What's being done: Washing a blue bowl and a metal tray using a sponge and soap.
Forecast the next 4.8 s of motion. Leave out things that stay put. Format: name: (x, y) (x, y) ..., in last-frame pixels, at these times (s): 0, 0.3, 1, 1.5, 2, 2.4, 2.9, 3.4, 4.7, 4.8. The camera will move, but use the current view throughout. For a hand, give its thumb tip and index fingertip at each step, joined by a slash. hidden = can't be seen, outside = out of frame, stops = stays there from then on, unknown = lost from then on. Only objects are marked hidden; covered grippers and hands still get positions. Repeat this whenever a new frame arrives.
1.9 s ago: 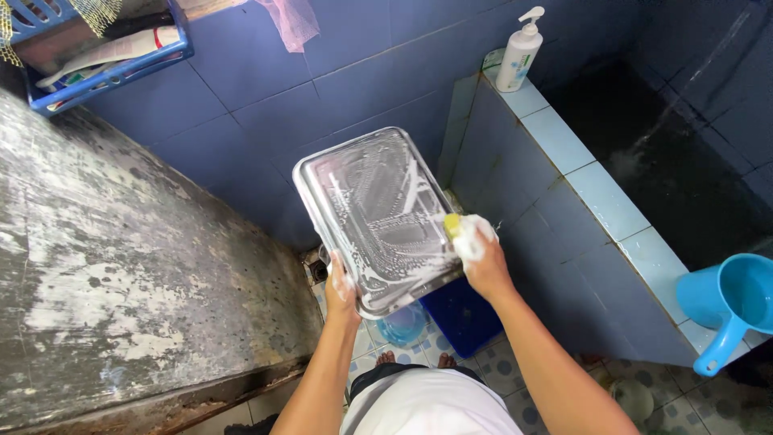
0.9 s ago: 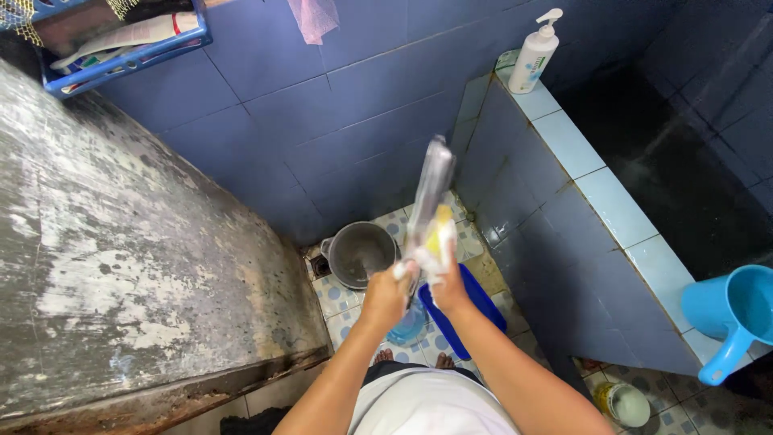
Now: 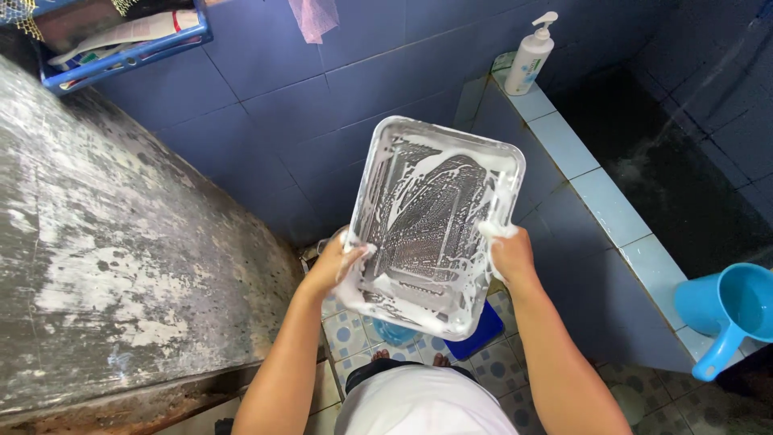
metal tray: (432, 226) (433, 234) (445, 242) (447, 246) (458, 261) (450, 249) (456, 245) (430, 230) (406, 225) (420, 236)
yellow sponge: (498, 239) (516, 202) (424, 241) (410, 263) (415, 197) (477, 188) (414, 202) (396, 266) (460, 237) (466, 216)
left hand: (366, 250)/(363, 238) (376, 261)/(369, 230) (393, 284)/(383, 243) (395, 290)/(386, 246) (402, 299)/(398, 254) (390, 291)/(386, 244) (399, 285)/(395, 239) (381, 244)/(379, 225) (372, 269)/(359, 227) (377, 275)/(367, 230)
right hand: (483, 230)/(482, 227) (500, 236)/(512, 195) (437, 244)/(432, 230) (433, 285)/(419, 262) (421, 232)/(422, 195) (470, 214)/(470, 187) (411, 199)/(428, 176) (392, 260)/(386, 248) (470, 257)/(463, 248) (472, 237)/(466, 227)

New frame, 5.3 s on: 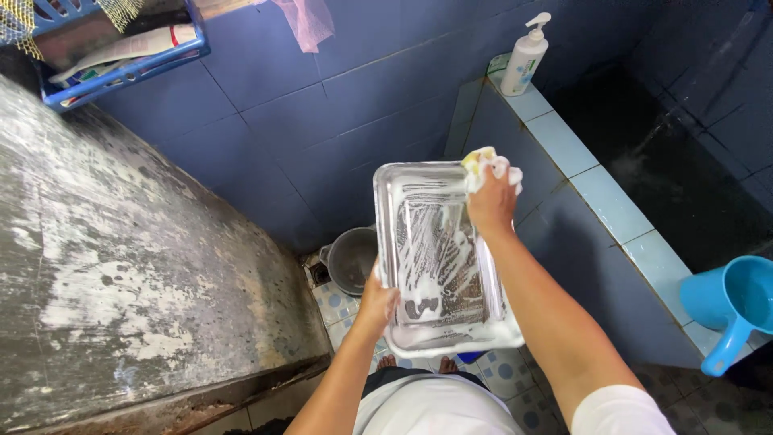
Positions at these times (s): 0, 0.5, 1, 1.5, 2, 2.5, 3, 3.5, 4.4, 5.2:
metal tray: (444, 257) (449, 264) (442, 257) (415, 231) (449, 258) (432, 251) (450, 264) (427, 252) (457, 264) (451, 256)
yellow sponge: (481, 166) (429, 171) (486, 206) (476, 254) (456, 187) (388, 244) (430, 195) (431, 251) (440, 214) (437, 215)
left hand: (397, 296)/(386, 251) (398, 301)/(392, 250) (396, 293)/(389, 243) (384, 280)/(371, 235) (404, 296)/(394, 249) (386, 290)/(378, 249) (398, 297)/(391, 252) (381, 287)/(373, 246) (401, 295)/(395, 253) (396, 291)/(391, 246)
right hand: (473, 192)/(481, 159) (437, 205)/(431, 178) (492, 225)/(489, 218) (483, 272)/(479, 265) (456, 207)/(461, 181) (387, 251)/(391, 230) (431, 227)/(429, 202) (449, 290)/(437, 263) (452, 253)/(443, 221) (450, 252)/(441, 217)

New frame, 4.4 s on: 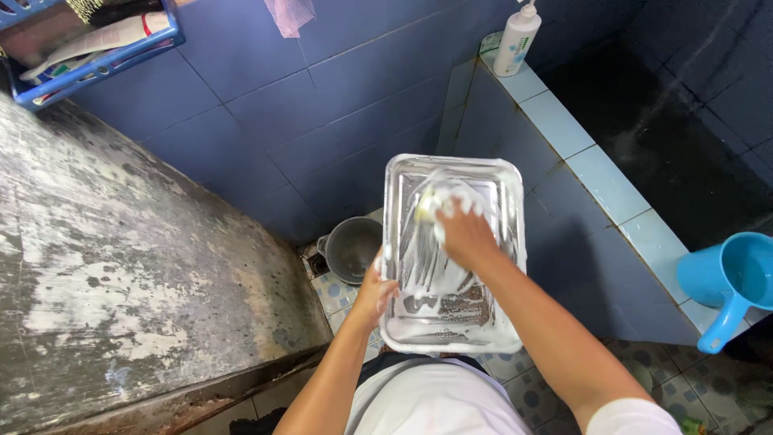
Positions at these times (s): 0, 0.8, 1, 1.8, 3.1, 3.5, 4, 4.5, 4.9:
metal tray: (453, 253) (446, 244) (428, 241) (419, 225) (449, 248) (449, 248) (414, 211) (396, 219) (417, 213)
yellow sponge: (434, 203) (431, 204) (403, 268) (419, 272) (394, 199) (397, 218) (393, 299) (456, 264) (438, 275)
left hand: (397, 286)/(390, 243) (392, 282)/(386, 237) (382, 277)/(370, 237) (374, 270)/(358, 232) (397, 292)/(384, 246) (399, 277)/(385, 244) (378, 253)/(359, 225) (361, 259)/(349, 227) (343, 234)/(373, 223)
right hand: (447, 242)/(437, 210) (445, 241)/(435, 205) (441, 292)/(406, 270) (452, 308)/(426, 284) (400, 241)/(391, 209) (404, 259)/(399, 220) (390, 310)/(383, 297) (449, 305)/(440, 272) (453, 296)/(428, 276)

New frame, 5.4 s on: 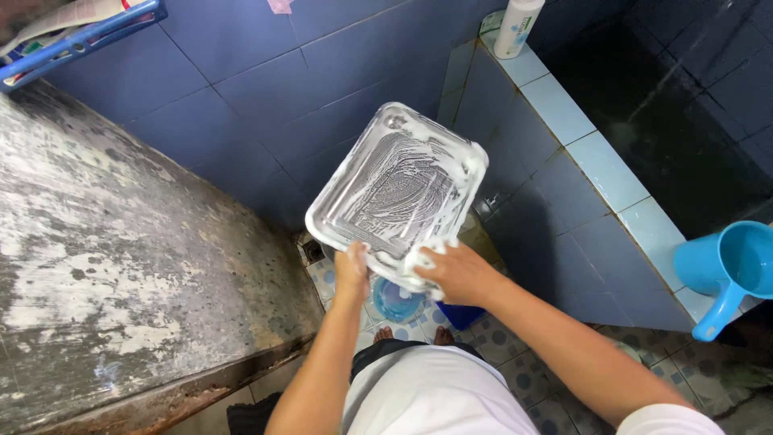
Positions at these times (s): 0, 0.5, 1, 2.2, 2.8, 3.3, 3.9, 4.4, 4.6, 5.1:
metal tray: (400, 196) (426, 192) (397, 204) (378, 236) (352, 217) (428, 244) (479, 283) (442, 267) (438, 258) (449, 244)
yellow sponge: (422, 266) (440, 238) (430, 262) (413, 211) (424, 240) (408, 257) (535, 270) (537, 294) (521, 295) (496, 282)
left hand: (360, 241)/(365, 240) (359, 231)/(365, 213) (363, 238)/(362, 229) (367, 256)/(368, 243) (336, 247)/(339, 238) (373, 259)/(369, 244) (372, 291)/(369, 284) (369, 306)/(372, 306) (381, 301)/(382, 302) (410, 280)/(410, 283)
right hand: (434, 293)/(413, 271) (455, 257)/(432, 239) (438, 280)/(426, 263) (419, 237)/(414, 206) (439, 283)/(419, 244) (433, 289)/(408, 260) (536, 287)/(526, 261) (539, 302)/(537, 282) (525, 304)/(525, 286) (501, 288)/(501, 275)

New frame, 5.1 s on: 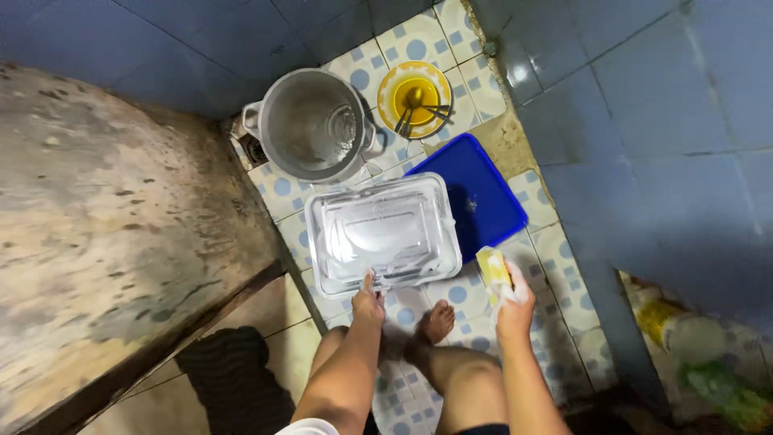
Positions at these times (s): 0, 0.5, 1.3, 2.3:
metal tray: (382, 234) (395, 253) (350, 264) (350, 264)
yellow sponge: (494, 271) (492, 259) (480, 220) (498, 248)
dark blue plastic tray: (476, 196) (476, 196) (476, 196) (438, 245)
left hand: (369, 270)/(372, 272) (376, 288)/(379, 288) (395, 306)/(393, 309) (447, 299)/(446, 294)
right hand: (503, 281)/(501, 259) (500, 261)/(501, 244) (488, 220)/(487, 201) (501, 257)/(509, 234)

